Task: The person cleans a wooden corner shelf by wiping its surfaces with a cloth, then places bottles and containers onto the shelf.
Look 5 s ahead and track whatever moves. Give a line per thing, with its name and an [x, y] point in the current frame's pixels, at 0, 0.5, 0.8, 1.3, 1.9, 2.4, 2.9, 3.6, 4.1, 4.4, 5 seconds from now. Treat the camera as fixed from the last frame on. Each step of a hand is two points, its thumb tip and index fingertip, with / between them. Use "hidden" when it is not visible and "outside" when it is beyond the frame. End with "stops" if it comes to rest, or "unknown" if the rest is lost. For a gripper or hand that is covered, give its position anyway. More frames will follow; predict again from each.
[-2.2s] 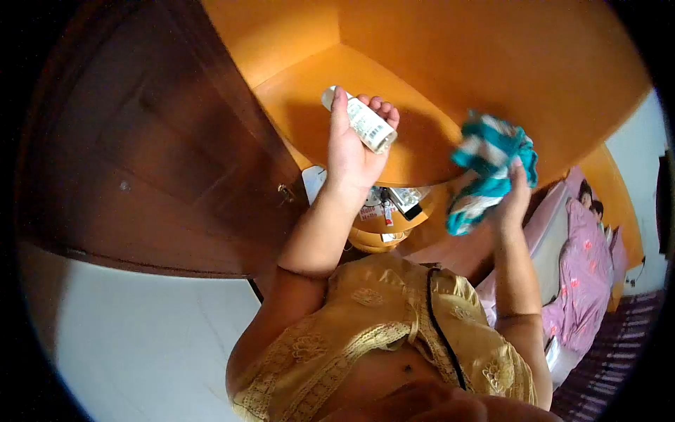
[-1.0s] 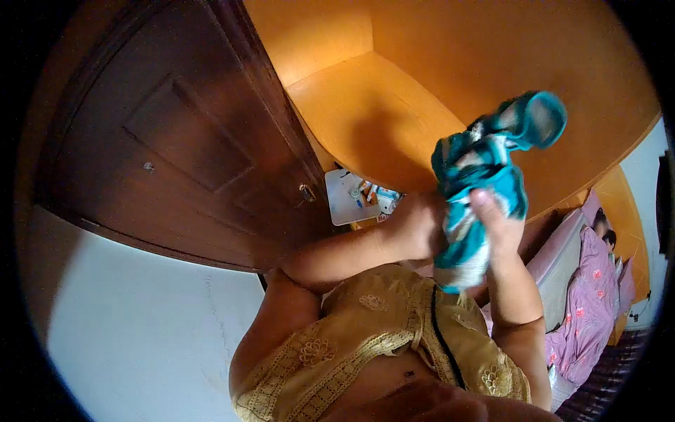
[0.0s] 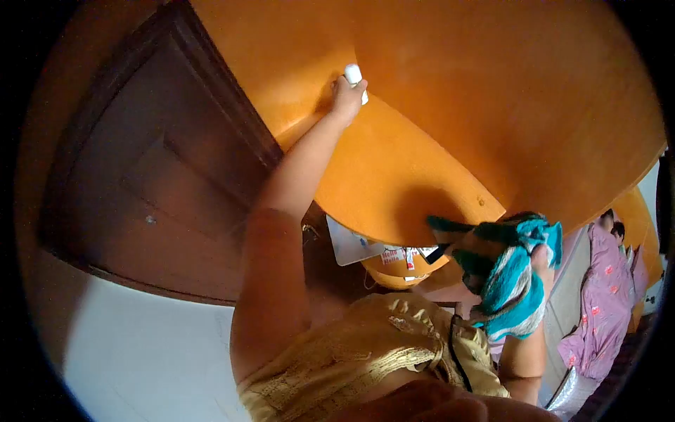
small white bottle: [355, 81] [361, 75] [359, 75] [361, 76] [371, 72] stops
teal and white striped cloth: [506, 272] [518, 266] [533, 274] [531, 277] [608, 250] [514, 208] [485, 207] [478, 195] [533, 290] [544, 248] [553, 245]
left hand: [362, 79]/[352, 81] [368, 95]/[353, 86] [367, 96]/[350, 89] [367, 94]/[353, 93] [364, 98]/[352, 96] [343, 149]/[341, 147] [374, 190]/[373, 184] [364, 185]/[355, 174] [371, 191]/[364, 181] [460, 221]/[472, 208] [470, 208]/[487, 196]
right hand: [543, 244]/[527, 231] [555, 251]/[533, 234] [570, 266]/[548, 245] [567, 274]/[549, 255] [605, 253]/[612, 237] [519, 226]/[520, 211] [477, 237]/[477, 196] [475, 223]/[473, 208] [544, 287]/[553, 267] [544, 253]/[566, 231] [545, 249]/[575, 232]

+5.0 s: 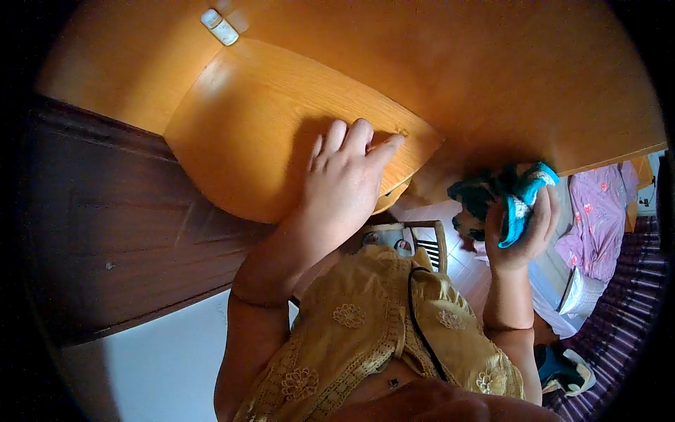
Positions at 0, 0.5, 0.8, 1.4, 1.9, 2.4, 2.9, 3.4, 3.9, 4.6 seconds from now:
teal and white striped cloth: [506, 196] [510, 194] [510, 198] [503, 202] [504, 202] [506, 202] [498, 191] [499, 186] [493, 195] [405, 218]
left hand: [374, 162]/[397, 139] [377, 164]/[396, 141] [374, 166]/[394, 142] [376, 175]/[394, 147] [377, 180]/[394, 149] [376, 176]/[391, 144] [377, 171]/[390, 139] [379, 169]/[390, 134] [398, 200]/[418, 181] [393, 256]/[386, 236]
right hand: [496, 201]/[540, 180] [500, 201]/[538, 178] [499, 206]/[536, 182] [493, 208]/[529, 187] [493, 211]/[528, 190] [494, 208]/[530, 186] [488, 202]/[521, 177] [489, 197]/[523, 174] [478, 206]/[502, 176] [413, 250]/[412, 224]

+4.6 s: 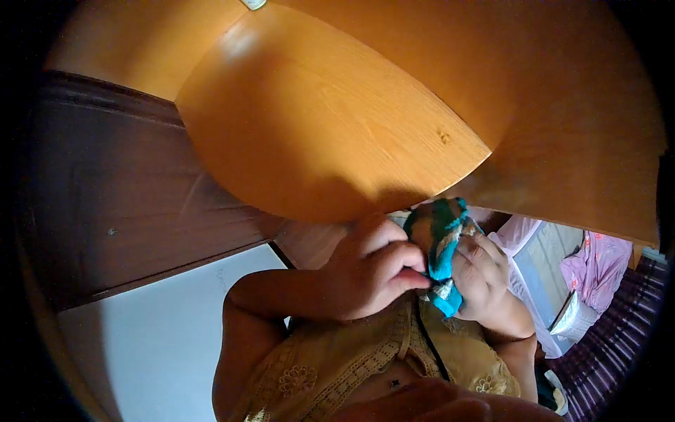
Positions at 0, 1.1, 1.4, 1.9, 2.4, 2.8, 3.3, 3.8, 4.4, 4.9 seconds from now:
teal and white striped cloth: [439, 246] [437, 167] [432, 163] [438, 163] [432, 176] [442, 172] [458, 219] [505, 259] [522, 232] [519, 235]
left hand: [417, 285]/[416, 267] [419, 208]/[426, 161] [416, 199]/[422, 153] [417, 197]/[426, 155] [411, 213]/[420, 171] [419, 190]/[424, 161] [423, 226]/[439, 199] [382, 223]/[401, 206] [478, 238]/[500, 184] [481, 232]/[506, 193]
right hand: [439, 281]/[446, 256] [440, 201]/[440, 156] [437, 192]/[436, 157] [441, 189]/[441, 146] [441, 195]/[439, 159] [440, 183]/[444, 153] [476, 259]/[483, 214] [614, 333]/[617, 293] [599, 285]/[622, 262] [598, 268]/[623, 252]

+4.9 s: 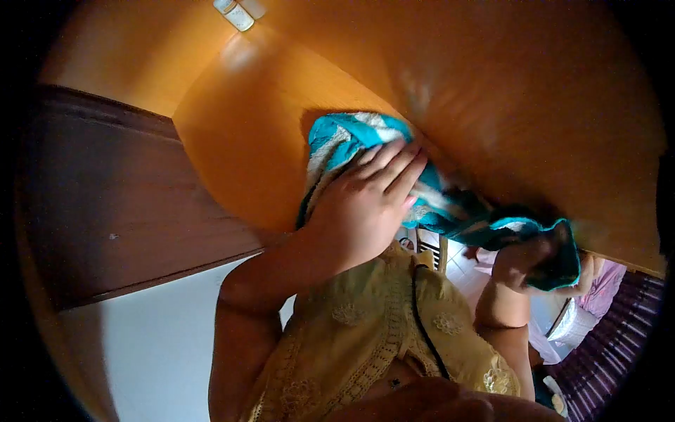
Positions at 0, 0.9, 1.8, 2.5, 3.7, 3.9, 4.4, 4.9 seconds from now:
teal and white striped cloth: [430, 198] [411, 191] [404, 216] [408, 195] [384, 214] [379, 197] [372, 186] [388, 192]
left hand: [404, 203]/[421, 162] [396, 217]/[393, 165] [393, 232]/[373, 182] [400, 221]/[385, 169] [380, 244]/[377, 201] [377, 240]/[372, 199] [370, 226]/[361, 183] [384, 234]/[378, 197]
right hand: [535, 230]/[578, 215] [512, 228]/[556, 223] [514, 256]/[558, 262] [526, 223]/[566, 234] [424, 232]/[413, 183] [411, 226]/[398, 176] [397, 213]/[405, 159] [419, 217]/[416, 163]

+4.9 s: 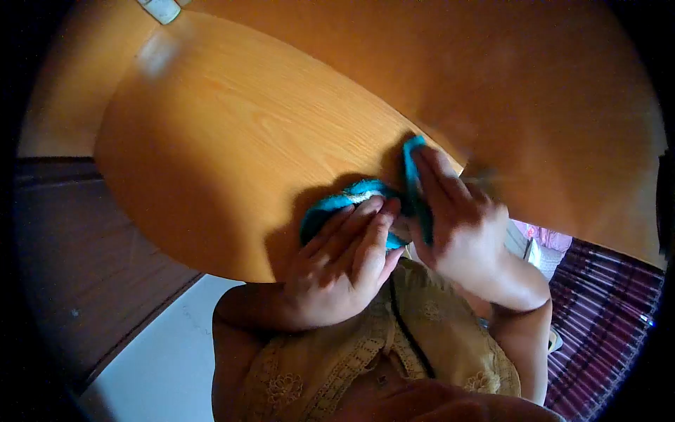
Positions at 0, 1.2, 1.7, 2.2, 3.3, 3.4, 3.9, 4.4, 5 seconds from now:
teal and white striped cloth: [388, 200] [382, 197] [415, 238] [425, 190] [370, 250] [345, 224] [325, 216] [340, 220] [348, 144]
left hand: [392, 251]/[383, 212] [387, 235]/[377, 200] [369, 237]/[370, 223] [398, 126]/[383, 73] [351, 221]/[355, 180] [327, 195]/[319, 148] [314, 168]/[329, 135] [318, 182]/[317, 148] [315, 79]/[281, 47]
right hand: [424, 221]/[419, 161] [414, 199]/[414, 155] [480, 226]/[473, 212] [535, 172]/[569, 119] [410, 288]/[414, 270] [391, 287]/[393, 270] [343, 299]/[339, 287] [356, 298]/[354, 286] [421, 240]/[426, 199]

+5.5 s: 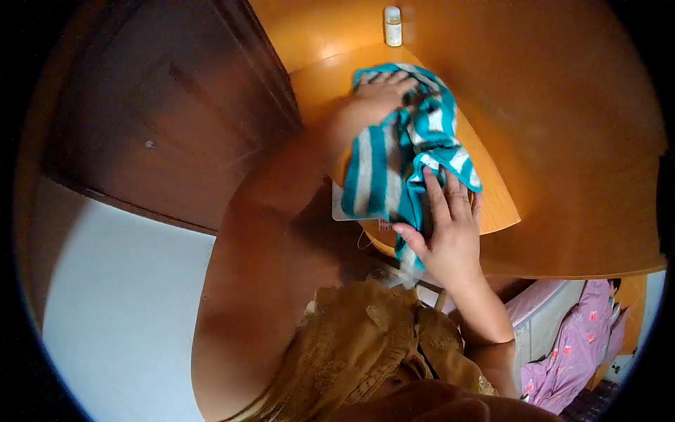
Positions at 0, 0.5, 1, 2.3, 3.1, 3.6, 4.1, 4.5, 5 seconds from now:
teal and white striped cloth: [403, 148] [360, 120] [377, 109] [456, 174] [469, 226] [566, 296] [653, 196] [539, 240] [594, 171]
left hand: [401, 110]/[412, 78] [333, 103]/[339, 75] [368, 67]/[364, 50] [466, 238]/[480, 215] [419, 209]/[418, 203] [613, 201]/[617, 195] [446, 212]/[461, 157] [341, 143]/[341, 126] [340, 132]/[341, 117]
right hand: [402, 229]/[434, 173] [426, 242]/[450, 209] [452, 243]/[472, 215] [515, 309]/[523, 279] [530, 272]/[540, 268] unknown

